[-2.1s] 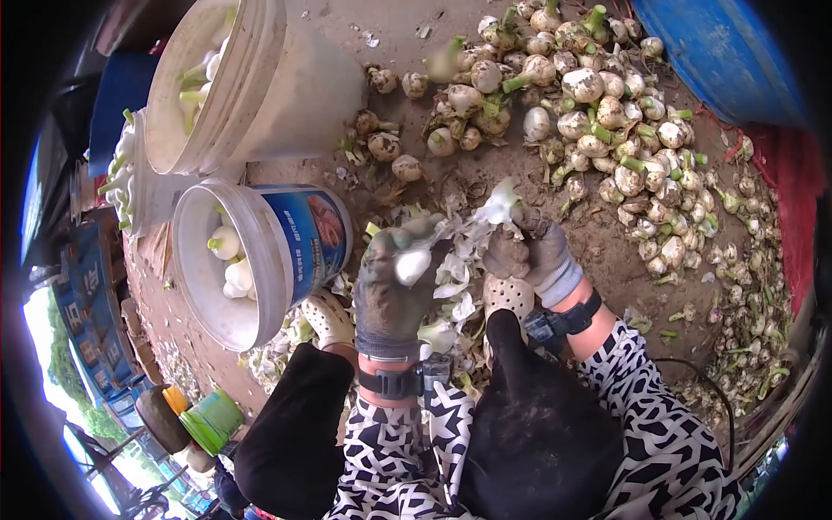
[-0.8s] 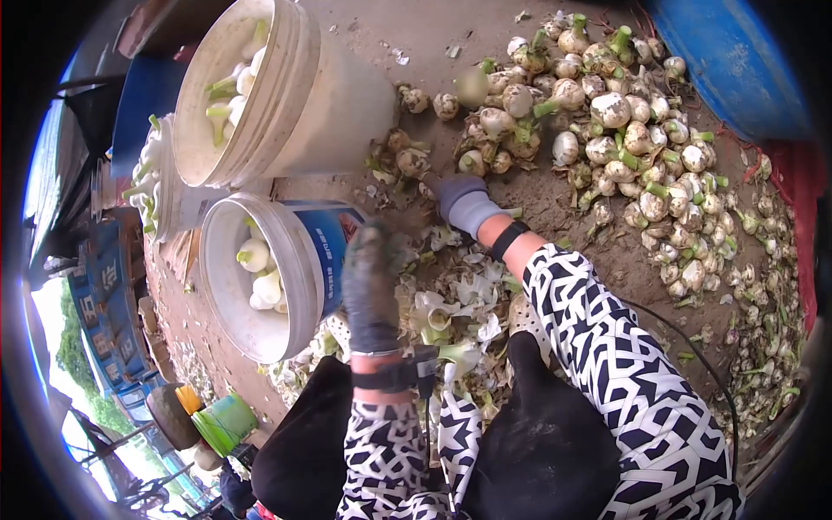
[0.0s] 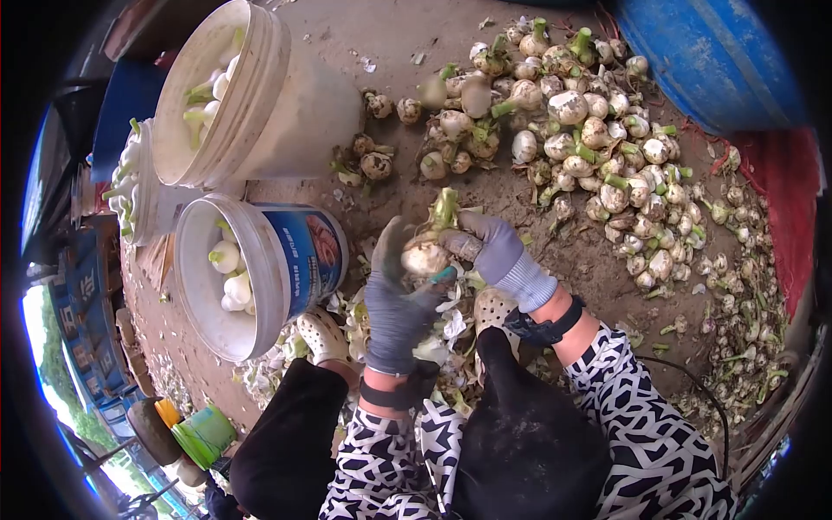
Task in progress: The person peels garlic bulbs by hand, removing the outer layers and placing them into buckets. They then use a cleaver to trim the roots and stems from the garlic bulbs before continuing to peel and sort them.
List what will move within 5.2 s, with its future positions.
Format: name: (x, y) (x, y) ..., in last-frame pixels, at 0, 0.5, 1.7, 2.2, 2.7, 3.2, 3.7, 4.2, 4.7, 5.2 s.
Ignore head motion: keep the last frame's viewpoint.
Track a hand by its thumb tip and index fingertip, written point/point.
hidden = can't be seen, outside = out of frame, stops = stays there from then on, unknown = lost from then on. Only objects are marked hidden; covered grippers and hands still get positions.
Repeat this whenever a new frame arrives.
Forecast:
large garlic bulb with long green stem: (424, 256) (417, 250) (431, 304) (488, 319) (458, 318) (439, 335) (430, 344) (360, 342) (408, 388) (342, 333)
left hand: (442, 270)/(400, 223) (428, 269)/(398, 216) (441, 346)/(432, 270) (510, 339)/(452, 283) (482, 328)/(423, 270) (454, 324)/(416, 284) (397, 325)/(435, 312) (302, 318)/(345, 284) (401, 399)/(444, 327) (305, 312)/(327, 264)
right hand: (442, 240)/(442, 234) (431, 236)/(427, 221) (529, 279)/(468, 271) (510, 311)/(499, 305) (489, 321)/(478, 300) (447, 315)/(436, 320) (531, 297)/(523, 299) (511, 378)/(515, 353) (431, 384)/(422, 373) (473, 448)/(471, 428)

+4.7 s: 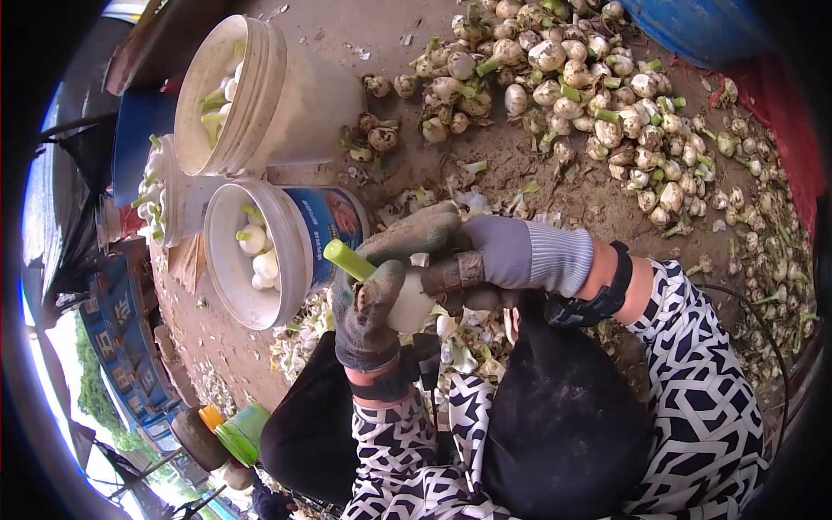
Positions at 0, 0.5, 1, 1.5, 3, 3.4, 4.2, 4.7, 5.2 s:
large garlic bulb with long green stem: (406, 299) (349, 269) (284, 271) hidden hidden hidden hidden hidden hidden
left hand: (385, 285)/(429, 230) (314, 243)/(329, 196) (243, 284)/(251, 235) (443, 270)/(448, 248) unknown
right hand: (421, 284)/(422, 288) (469, 352)/(472, 339) (388, 302)/(390, 305) (415, 253)/(364, 206) unknown

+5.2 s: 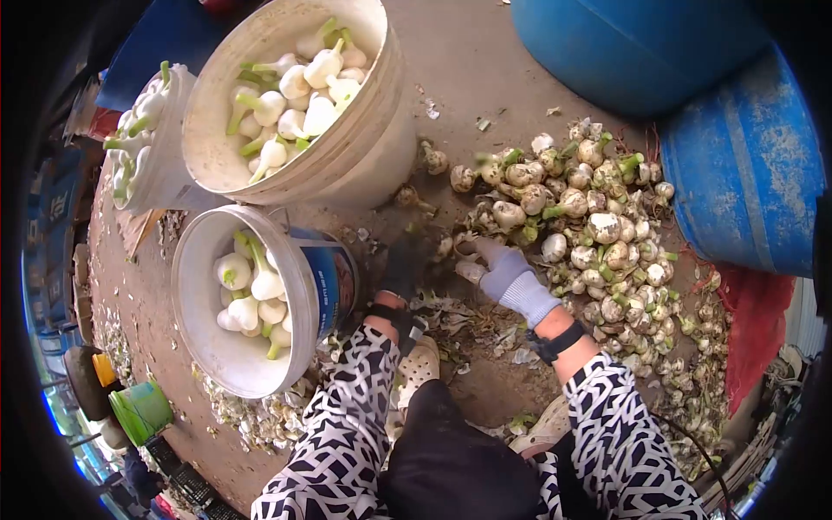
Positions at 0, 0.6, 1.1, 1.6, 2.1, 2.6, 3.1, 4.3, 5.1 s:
garlic bulb with green stem: hidden (481, 315) (462, 336) (437, 341) (416, 279) (434, 305) (387, 332) (218, 305) (218, 305)
large garlic bulb with green stem: hidden hidden hidden hidden (511, 359) (511, 359) (511, 359) (447, 348) (403, 366)
left hand: (428, 239)/(425, 231) (488, 350)/(483, 288) (424, 320)/(437, 313) (410, 341)/(444, 355) (384, 300)/(416, 284) (425, 318)/(452, 313) (397, 372)/(418, 343) (456, 397)/(461, 339) (388, 345)/(412, 358)
right hand: (458, 273)/(461, 253) (486, 319)/(495, 316) (488, 375)/(476, 384) (556, 394)/(522, 386) (481, 458)/(501, 425) (561, 340)/(548, 345) (461, 378)/(460, 369) (490, 365)/(480, 371) (538, 408)/(512, 398)

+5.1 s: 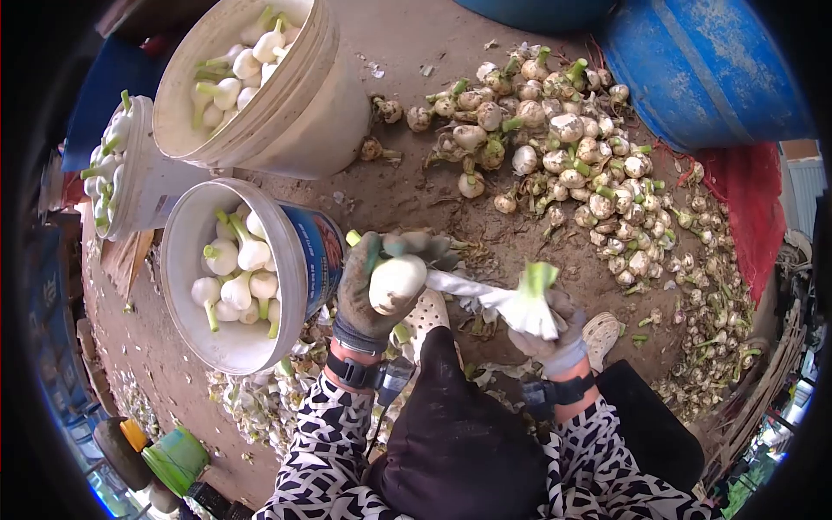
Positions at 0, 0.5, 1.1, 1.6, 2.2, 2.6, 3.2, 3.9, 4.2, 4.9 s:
large garlic bulb with green stem: (397, 283) (400, 235) (327, 269) (196, 291) stops
small garlic bulb with green stem: (504, 203) (504, 203) (504, 203) (481, 215) (472, 258) (444, 260) (432, 269) (358, 179) (257, 78) hidden
garlic bulb with short stem: (471, 185) (471, 185) (471, 185) (471, 185) (471, 185) (471, 185) (471, 185) (471, 185) (468, 184) (462, 228)
left hand: (369, 245)/(398, 254) (359, 218)/(387, 206) (279, 255)/(314, 221) (456, 259)/(433, 218) (484, 282)/(470, 230) (452, 273)/(450, 232) (418, 241)/(447, 235) (309, 166)/(358, 137) (343, 150)/(379, 133) (473, 242)/(462, 202)
right hand: (552, 295)/(522, 293) (499, 338)/(509, 309) (501, 275)/(503, 269) (486, 224)/(493, 206) (498, 253)/(495, 260) (479, 267)/(471, 275) (496, 253)/(482, 272) (482, 282)/(488, 272) (469, 191)/(482, 178) (493, 225)/(491, 227)

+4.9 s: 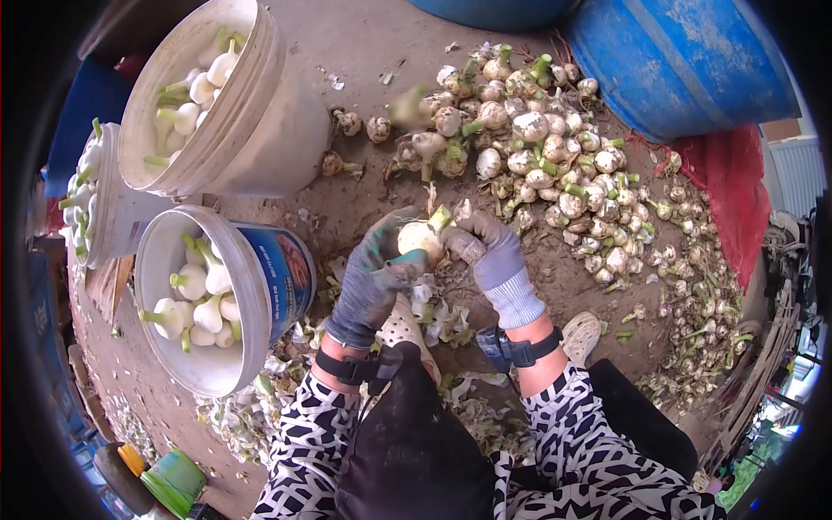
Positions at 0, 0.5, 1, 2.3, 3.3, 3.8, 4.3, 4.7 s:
garlic bulb with short stem: (419, 240) (394, 254) (384, 290) (392, 268) (376, 292) (341, 290) (368, 303) (373, 299)
left hand: (422, 257)/(413, 215) (363, 207)/(393, 219) (358, 267)/(399, 263) (378, 265)/(388, 241) (365, 270)/(384, 251) (300, 262)/(343, 229) (339, 287)/(375, 257) (336, 281)/(373, 250)
right hand: (447, 236)/(447, 238) (436, 261)/(409, 257) (502, 290)/(462, 287) (399, 288)/(410, 280) (417, 304)/(407, 316) (438, 298)/(431, 299) (388, 309)/(387, 334) (387, 308)/(395, 332)

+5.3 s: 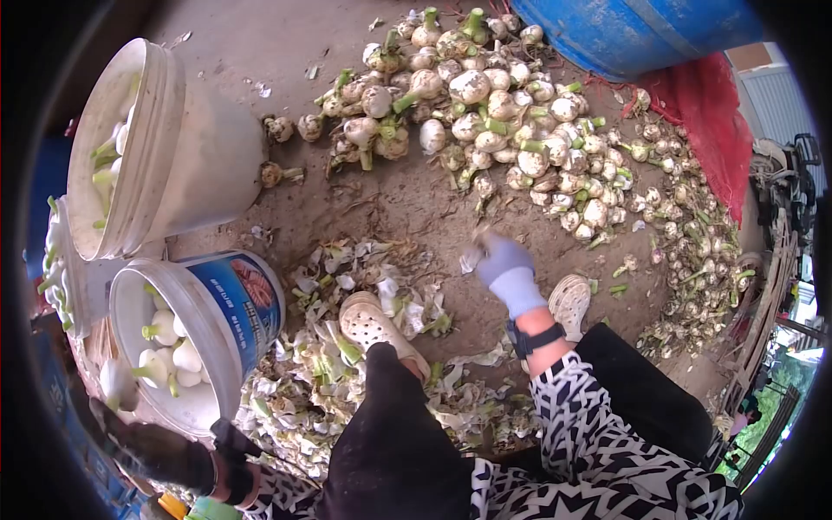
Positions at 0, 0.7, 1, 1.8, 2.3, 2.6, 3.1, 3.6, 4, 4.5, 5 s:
small garlic bulb with thin stem: (484, 188) (398, 242) (401, 247) (362, 257) (350, 249) (345, 250) (321, 254) (342, 261) (110, 171) hidden hidden
left hand: (121, 392)/(97, 373) (406, 276)/(378, 214) (403, 277)/(371, 216) (322, 280)/(352, 216) (345, 250)/(335, 226) (321, 245)/(317, 215) (288, 240)/(307, 231) (303, 244)/(330, 231) (90, 224)/(139, 141) (415, 218)/(408, 198) (428, 237)/(417, 204)
right hand: (468, 251)/(481, 241) (403, 253)/(409, 243) (401, 245)/(406, 242) (374, 247)/(366, 253) (372, 255)/(364, 251) (364, 252)/(350, 249) (479, 243)/(442, 250) (367, 254)/(379, 279) (432, 235)/(442, 228) (472, 194)/(486, 190) (476, 219)/(482, 205)

